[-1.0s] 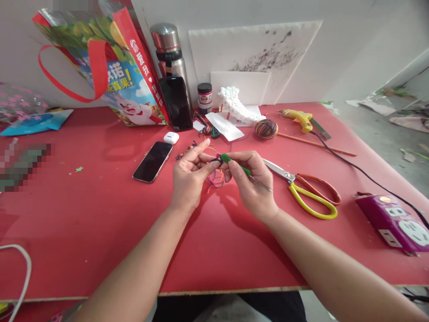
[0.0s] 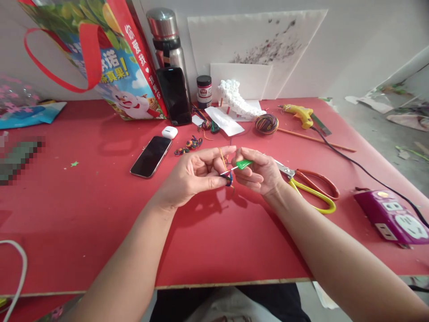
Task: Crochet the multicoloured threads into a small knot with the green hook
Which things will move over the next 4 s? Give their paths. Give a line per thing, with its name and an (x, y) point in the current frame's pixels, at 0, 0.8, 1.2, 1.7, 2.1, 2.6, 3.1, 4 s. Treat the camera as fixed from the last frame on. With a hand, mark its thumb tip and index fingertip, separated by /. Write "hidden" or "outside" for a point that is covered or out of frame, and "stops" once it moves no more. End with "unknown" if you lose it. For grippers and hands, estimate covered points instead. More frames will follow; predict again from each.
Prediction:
green-handled crochet hook: (245, 164) (254, 169) (254, 170) (254, 169) (253, 165) (243, 166) (242, 167) (254, 162)
small multicoloured thread knot: (228, 179) (229, 191) (229, 192) (225, 188) (221, 179) (214, 165) (213, 163) (223, 178)
left hand: (232, 180)/(229, 176) (233, 193)/(246, 184) (230, 197)/(248, 173) (227, 192)/(241, 169) (222, 180)/(230, 160) (216, 164)/(214, 149) (215, 161)/(212, 147) (226, 178)/(230, 170)
right hand: (241, 150)/(239, 163) (244, 156)/(246, 167) (243, 159)/(248, 169) (240, 159)/(249, 169) (238, 157)/(245, 166) (236, 154)/(240, 171) (233, 153)/(236, 167) (243, 149)/(249, 158)

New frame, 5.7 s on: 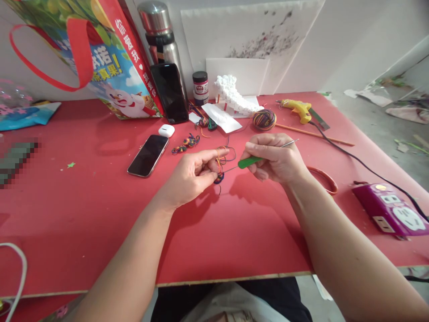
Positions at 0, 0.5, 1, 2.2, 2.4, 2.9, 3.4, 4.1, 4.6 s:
green-handled crochet hook: (253, 160) (250, 162) (235, 162) (228, 179) (232, 176) (253, 159) (257, 163) (261, 158) (249, 171)
small multicoloured thread knot: (219, 178) (217, 173) (209, 159) (205, 156) (205, 156) (213, 170) (216, 179) (218, 174) (211, 164)
left hand: (222, 175)/(233, 154) (217, 173)/(223, 151) (210, 159)/(210, 143) (206, 155)/(206, 133) (205, 155)/(208, 131) (213, 167)/(230, 153) (217, 181)/(245, 171) (223, 171)/(234, 167) (208, 163)/(229, 144)
right hand: (239, 147)/(246, 158) (235, 150)/(241, 163) (221, 161)/(222, 164) (215, 172)/(206, 166) (219, 169)/(211, 168) (231, 155)/(239, 167) (234, 161)/(247, 172) (240, 153)/(250, 164) (231, 163)/(236, 180)

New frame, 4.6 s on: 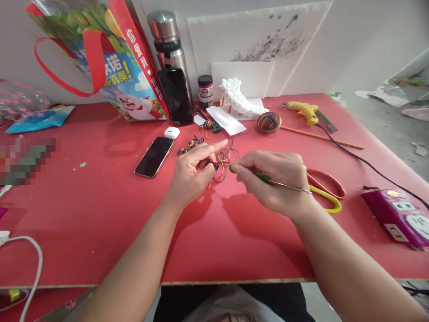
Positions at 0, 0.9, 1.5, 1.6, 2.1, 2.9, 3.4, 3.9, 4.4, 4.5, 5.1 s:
green-handled crochet hook: (252, 174) (248, 175) (264, 159) (265, 159) (257, 159) (246, 157) (245, 158) (240, 160) (238, 164) (240, 163) (240, 159)
small multicoloured thread knot: (215, 166) (215, 162) (221, 173) (222, 173) (223, 169) (221, 160) (223, 162) (221, 162) (216, 164) (217, 163) (219, 160)
left hand: (212, 165)/(233, 147) (211, 162)/(220, 141) (220, 170)/(234, 169) (221, 170)/(229, 174) (228, 166)/(229, 146) (223, 160)/(220, 136) (230, 164)/(223, 137) (229, 160)/(220, 136) (226, 160)/(215, 134) (226, 160)/(215, 134) (225, 159)/(213, 132)
right hand: (235, 166)/(239, 182) (234, 167)/(235, 182) (243, 155)/(253, 166) (244, 154)/(255, 164) (247, 153)/(251, 162) (238, 151)/(239, 155) (235, 151)/(237, 157) (232, 155)/(232, 156) (229, 163)/(230, 160) (231, 161)/(230, 159) (232, 154)/(231, 155)

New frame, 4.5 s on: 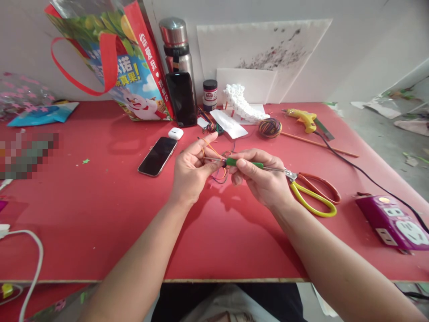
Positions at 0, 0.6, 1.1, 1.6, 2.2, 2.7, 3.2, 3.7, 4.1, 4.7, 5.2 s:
green-handled crochet hook: (245, 165) (244, 161) (242, 163) (244, 164) (250, 160) (255, 160) (263, 160) (267, 160) (264, 160) (249, 158) (247, 159)
small multicoloured thread knot: (221, 164) (224, 161) (224, 159) (222, 160) (217, 157) (216, 159) (217, 165) (219, 169) (224, 172) (226, 159) (226, 162)
left hand: (231, 161)/(221, 137) (230, 161)/(218, 134) (231, 158)/(214, 130) (226, 158)/(217, 134) (222, 156)/(211, 129) (222, 159)/(212, 128) (225, 164)/(219, 132) (225, 165)/(225, 137) (231, 166)/(231, 138) (228, 157)/(220, 132) (229, 157)/(218, 132)
right hand: (236, 162)/(235, 161) (238, 156)/(236, 157) (233, 157)/(232, 156) (239, 159)/(232, 156) (244, 156)/(238, 154) (248, 155)/(242, 154) (254, 153)/(251, 157) (258, 153)/(255, 157) (261, 153)/(257, 160) (245, 148)/(240, 155) (245, 146)/(238, 155)

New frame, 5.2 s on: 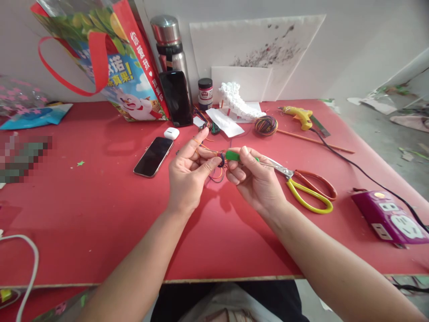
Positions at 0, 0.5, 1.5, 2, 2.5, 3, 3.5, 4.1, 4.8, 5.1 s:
right hand: (239, 144)/(232, 154) (236, 149)/(231, 157) (234, 150)/(228, 154) (235, 150)/(222, 151) (238, 145)/(225, 151) (237, 142)/(228, 149) (235, 142)/(226, 151) stops

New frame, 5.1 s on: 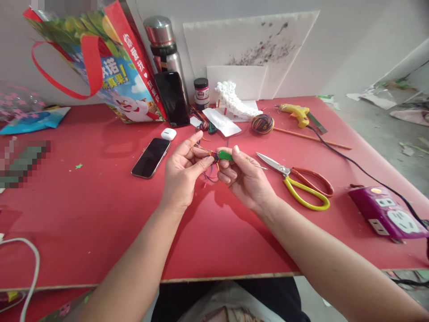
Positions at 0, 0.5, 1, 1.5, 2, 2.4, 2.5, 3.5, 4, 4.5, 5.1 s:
green-handled crochet hook: (233, 158) (231, 165) (232, 161) (243, 163) (248, 161) (249, 159) (250, 159) (249, 159) (250, 159) (247, 165) (234, 184)
small multicoloured thread knot: (214, 158) (215, 161) (215, 163) (223, 177) (224, 179) (223, 178) (224, 178) (221, 178) (221, 178) (218, 175) (208, 164)
left hand: (218, 158)/(205, 134) (221, 160)/(206, 135) (219, 163)/(211, 138) (227, 177)/(229, 159) (224, 180)/(224, 143) (223, 178)/(221, 142) (223, 178)/(221, 143) (221, 177)/(219, 144) (219, 177)/(219, 145) (218, 176)/(214, 146) (211, 162)/(207, 149)
right hand: (228, 142)/(219, 152) (225, 154)/(218, 155) (232, 137)/(218, 152) (239, 131)/(230, 164) (243, 126)/(236, 162) (248, 124)/(237, 161) (249, 122)/(237, 161) (249, 121)/(238, 161) (246, 124)/(239, 163) (236, 142)/(233, 172) (213, 179)/(205, 168)

